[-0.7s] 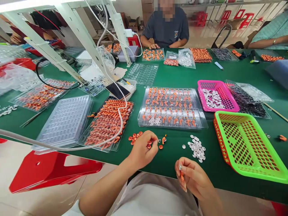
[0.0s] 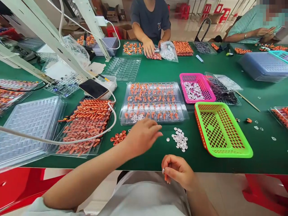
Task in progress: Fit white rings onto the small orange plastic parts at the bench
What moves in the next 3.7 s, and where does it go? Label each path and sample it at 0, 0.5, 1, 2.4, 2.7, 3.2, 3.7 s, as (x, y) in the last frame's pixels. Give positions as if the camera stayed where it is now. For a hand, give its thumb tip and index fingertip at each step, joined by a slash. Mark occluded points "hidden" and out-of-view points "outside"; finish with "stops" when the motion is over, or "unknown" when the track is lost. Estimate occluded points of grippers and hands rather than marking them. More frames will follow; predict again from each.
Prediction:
small curved orange plastic part: (167, 176) (168, 177) (165, 161) (157, 158) (157, 162) (156, 161) (157, 157)
small white ring: (168, 139) hidden hidden (157, 154) (156, 154) (155, 153) hidden
left hand: (159, 132)/(161, 128) (168, 140)/(169, 142) (165, 152)/(168, 147) (156, 157)/(161, 155) (156, 160)/(161, 159) (155, 154)/(157, 152) (157, 154)/(156, 155)
right hand: (165, 170)/(167, 172) (168, 168)/(169, 172) (167, 160)/(164, 160) (158, 153)/(160, 157) (157, 156)/(161, 160) (156, 153)/(157, 154) (160, 160)/(158, 156)

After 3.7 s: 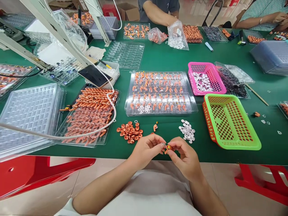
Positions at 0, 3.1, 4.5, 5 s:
left hand: (167, 145)/(166, 145) (116, 172)/(129, 169) (142, 129)/(141, 129) (144, 131)/(144, 130)
right hand: (170, 151)/(168, 147) (168, 152)/(165, 153) unknown

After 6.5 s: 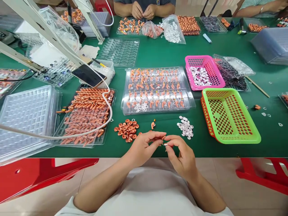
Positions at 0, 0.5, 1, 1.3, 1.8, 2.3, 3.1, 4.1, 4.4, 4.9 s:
small curved orange plastic part: (166, 148) (168, 146) (167, 144) (166, 140) (167, 141) (168, 144) (173, 142) stops
small white ring: (165, 144) (166, 141) (163, 141) (164, 139) (166, 138) (167, 139) (167, 140) hidden hidden (165, 141)
right hand: (169, 147)/(167, 147) (169, 141)/(168, 144) (165, 141)/(167, 145) (167, 139)/(166, 141) (168, 139)/(168, 141) (169, 142)/(169, 145) (172, 140)/(171, 143) (169, 141)/(169, 143) (169, 141)/(171, 144) (169, 142)/(171, 146)

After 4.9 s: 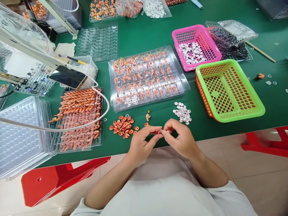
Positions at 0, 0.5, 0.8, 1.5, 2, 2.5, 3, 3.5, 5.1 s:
small curved orange plastic part: (167, 131) (168, 132) (167, 132) (167, 131) (165, 132) (165, 130) (167, 131) (167, 131) outside
orange plastic disc: hidden hidden hidden hidden (157, 132) (156, 130) (155, 129) (154, 129) (163, 131)
left hand: (161, 135)/(162, 129) (160, 135)/(163, 130) (160, 135)/(164, 130) (160, 135)/(163, 131) (160, 135)/(162, 130) (158, 133)/(158, 128) (159, 131)/(158, 130) (159, 130)/(157, 129) (169, 132)/(165, 130)
right hand: (164, 131)/(167, 135) (164, 132)/(166, 136) (164, 133)/(166, 136) (163, 132)/(165, 136) (164, 132)/(164, 134) (161, 129)/(162, 130) (161, 131)/(161, 130) (164, 131)/(164, 132) outside

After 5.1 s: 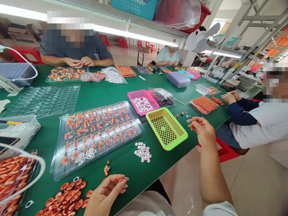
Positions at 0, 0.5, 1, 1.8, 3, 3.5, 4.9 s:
small curved orange plastic part: (191, 124) (182, 121) (180, 120) stops
small curved orange plastic part: (107, 170) (107, 170) (107, 170) (107, 170) (107, 170) hidden (119, 185)
orange plastic disc: (121, 181) hidden hidden hidden hidden (112, 182) (112, 182)
right hand: (191, 122)/(191, 120) (182, 116)/(182, 117) (186, 143)/(184, 137) (146, 164)/(142, 163) (127, 165)/(121, 165) (106, 170)/(106, 170) (120, 182)/(115, 177)

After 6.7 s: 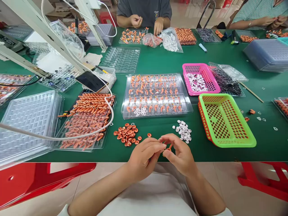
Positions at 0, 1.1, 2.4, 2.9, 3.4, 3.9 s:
small curved orange plastic part: (168, 148) (163, 153) (159, 160) (160, 161) (160, 163) (159, 161)
left hand: (159, 150)/(167, 148) (163, 157)/(163, 152) (158, 156)/(156, 161) (160, 160)/(158, 162) (160, 160)/(159, 165) (157, 159)/(157, 162)
right hand: (164, 151)/(162, 141) (166, 153)/(165, 153) (162, 160)/(161, 162) (164, 161)/(161, 161) (162, 163)/(160, 163) (161, 162)/(160, 163)

